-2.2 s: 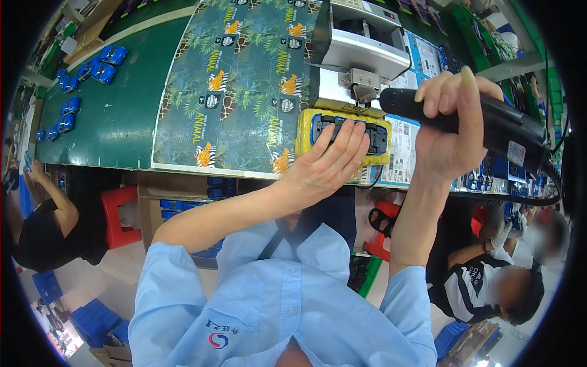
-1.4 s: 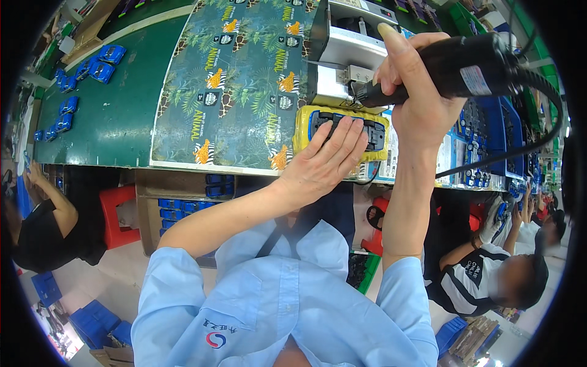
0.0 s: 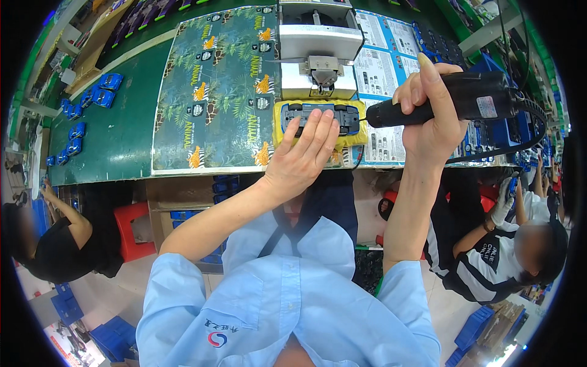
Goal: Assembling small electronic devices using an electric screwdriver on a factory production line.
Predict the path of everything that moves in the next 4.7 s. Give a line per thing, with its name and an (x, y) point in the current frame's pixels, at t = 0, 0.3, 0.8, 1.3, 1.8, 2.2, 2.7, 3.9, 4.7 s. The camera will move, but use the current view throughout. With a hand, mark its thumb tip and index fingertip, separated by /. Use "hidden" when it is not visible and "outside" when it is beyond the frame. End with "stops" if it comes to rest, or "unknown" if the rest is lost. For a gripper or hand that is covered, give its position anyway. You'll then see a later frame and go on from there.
black electric screwdriver: (442, 99) (436, 92) (463, 122) (475, 143) (479, 147) (439, 98) (424, 88) (442, 94) (364, 29)
left hand: (318, 150)/(331, 125) (318, 151)/(333, 126) (347, 140)/(354, 118) (361, 150)/(365, 143) (344, 156)/(346, 124) (324, 164)/(333, 127) (319, 152)/(334, 126) (313, 175)/(326, 129) (325, 153)/(333, 128)
right hand: (425, 67)/(427, 73) (417, 59)/(421, 66) (494, 91)/(483, 93) (517, 126)/(505, 123) (495, 120)/(489, 109) (416, 69)/(422, 72) (391, 66)/(398, 69) (424, 63)/(425, 56) (331, 13)/(340, 15)

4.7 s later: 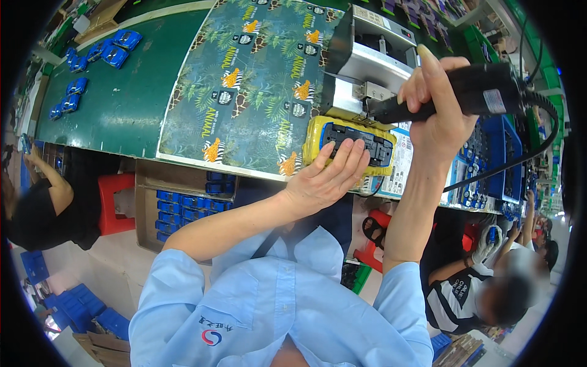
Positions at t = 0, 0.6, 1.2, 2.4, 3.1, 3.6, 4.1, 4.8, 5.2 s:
black electric screwdriver: (449, 95) (410, 135) (387, 135) (454, 179) (453, 181) (456, 180) (456, 181) (457, 181) (452, 191)
blue toy car: (356, 146) (356, 146) (356, 146) (356, 144) (143, 82) (131, 79) (133, 98) (95, 107) (83, 107)
left hand: (348, 174)/(363, 154) (352, 175)/(363, 157) (355, 181)/(362, 168) (361, 164)/(378, 135) (123, 99)/(130, 74) (128, 89)/(131, 74) (131, 103)/(135, 85) (106, 111)/(111, 84) (188, 104)/(195, 83)
right hand: (428, 65)/(431, 69) (386, 105)/(400, 112) (370, 126)/(391, 120) (452, 154)/(454, 159) (458, 161)/(457, 158) (459, 163)/(459, 157) (460, 161)/(458, 157) (462, 163)/(461, 161) (454, 174)/(460, 172)

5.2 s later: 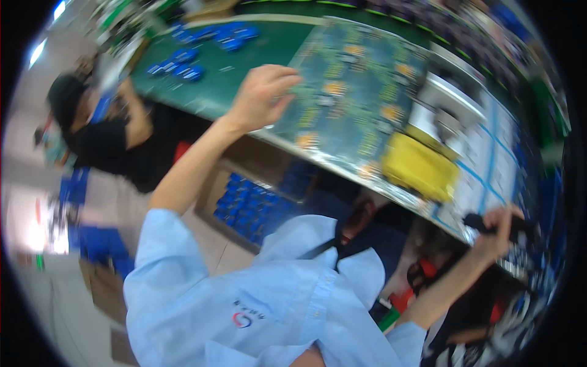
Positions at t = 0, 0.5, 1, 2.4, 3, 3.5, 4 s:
black electric screwdriver: (500, 227) (500, 273) (500, 289) (502, 141) (492, 112) (517, 169) (510, 175)
blue toy car: hidden (523, 193) (507, 194) (421, 164) stops
left hand: (289, 97)/(300, 81) (515, 179)/(529, 183) (498, 200)/(511, 190) (411, 192)/(428, 173) stops
right hand: (504, 208)/(510, 208) (476, 257)/(487, 259) (483, 273)/(492, 272) (491, 109)/(494, 110) (464, 78)/(470, 83) (512, 137)/(515, 142) (501, 148)/(502, 155)

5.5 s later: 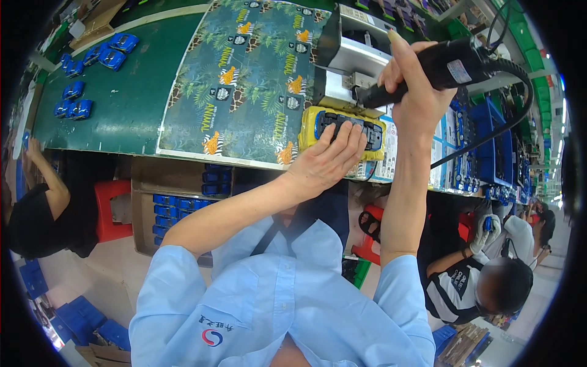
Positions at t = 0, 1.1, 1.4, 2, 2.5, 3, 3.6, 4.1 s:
black electric screwdriver: (424, 73) (381, 108) (377, 102) (380, 95) (371, 110) (376, 113) (458, 169) (444, 167)
blue toy car: (349, 131) (349, 131) (349, 131) (349, 131) (349, 131) (349, 131) (354, 135) (303, 99)
left hand: (345, 159)/(360, 137) (350, 169)/(360, 152) (349, 170)/(362, 150) (323, 150)/(328, 113) (324, 154)/(330, 115) (323, 152)/(328, 114) (348, 153)/(361, 116) (292, 120)/(316, 73)
right hand: (396, 47)/(406, 54) (356, 92)/(372, 98) (367, 92)/(372, 91) (367, 80)/(369, 76) (356, 119)/(374, 101) (352, 115)/(371, 103) (457, 146)/(458, 146) (443, 147)/(445, 149)

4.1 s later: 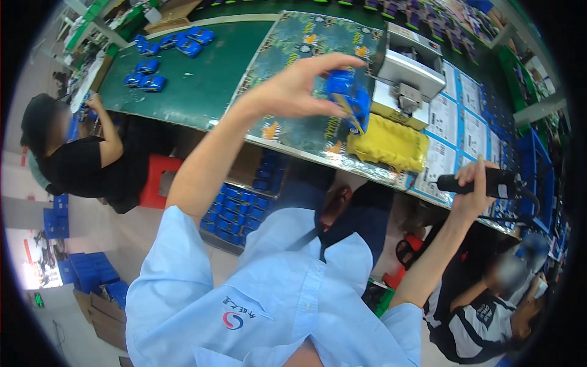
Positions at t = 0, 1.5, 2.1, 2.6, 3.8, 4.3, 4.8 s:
black electric screwdriver: (479, 183) (482, 254) (481, 262) (475, 233) (455, 77) (487, 138) (475, 136)
blue toy car: (349, 99) hidden (160, 55) stops
blue toy car: hidden (493, 174) (444, 147) (394, 139) stops
left hand: (339, 117)/(361, 78) (495, 184)/(499, 176) (437, 162)/(457, 141) (383, 155)/(399, 129) (384, 167)/(401, 148) stops
right hand: (478, 161)/(481, 163) (456, 246)/(466, 242) (456, 255)/(467, 247) (464, 229)/(467, 222) (423, 50)/(430, 56) (477, 110)/(480, 113) (450, 112)/(461, 122)

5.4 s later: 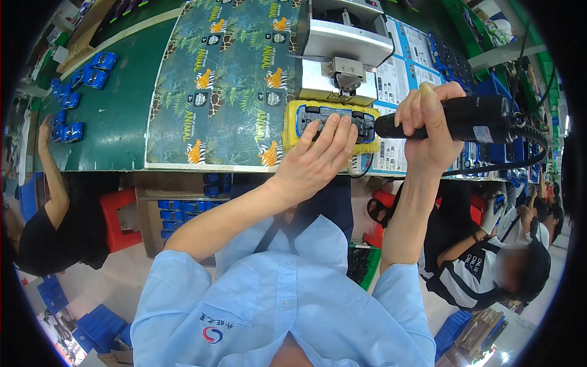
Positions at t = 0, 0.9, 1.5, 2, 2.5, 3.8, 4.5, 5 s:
black electric screwdriver: (445, 119) (418, 94) (358, 84) (361, 99) (409, 122) (451, 167) (467, 227) (467, 238)
left hand: (334, 154)/(351, 130) (341, 153)/(354, 129) (345, 158)/(351, 138) (347, 159)/(350, 144) (341, 159)/(351, 136) (210, 98)/(216, 75) (461, 145)/(481, 148) (443, 158)/(465, 147)
right hand: (425, 90)/(429, 104) (406, 48)/(402, 65) (308, 75)/(336, 74) (321, 75)/(343, 87) (373, 87)/(381, 92) (444, 142)/(447, 145) (441, 224)/(447, 216) (444, 232)/(454, 223)

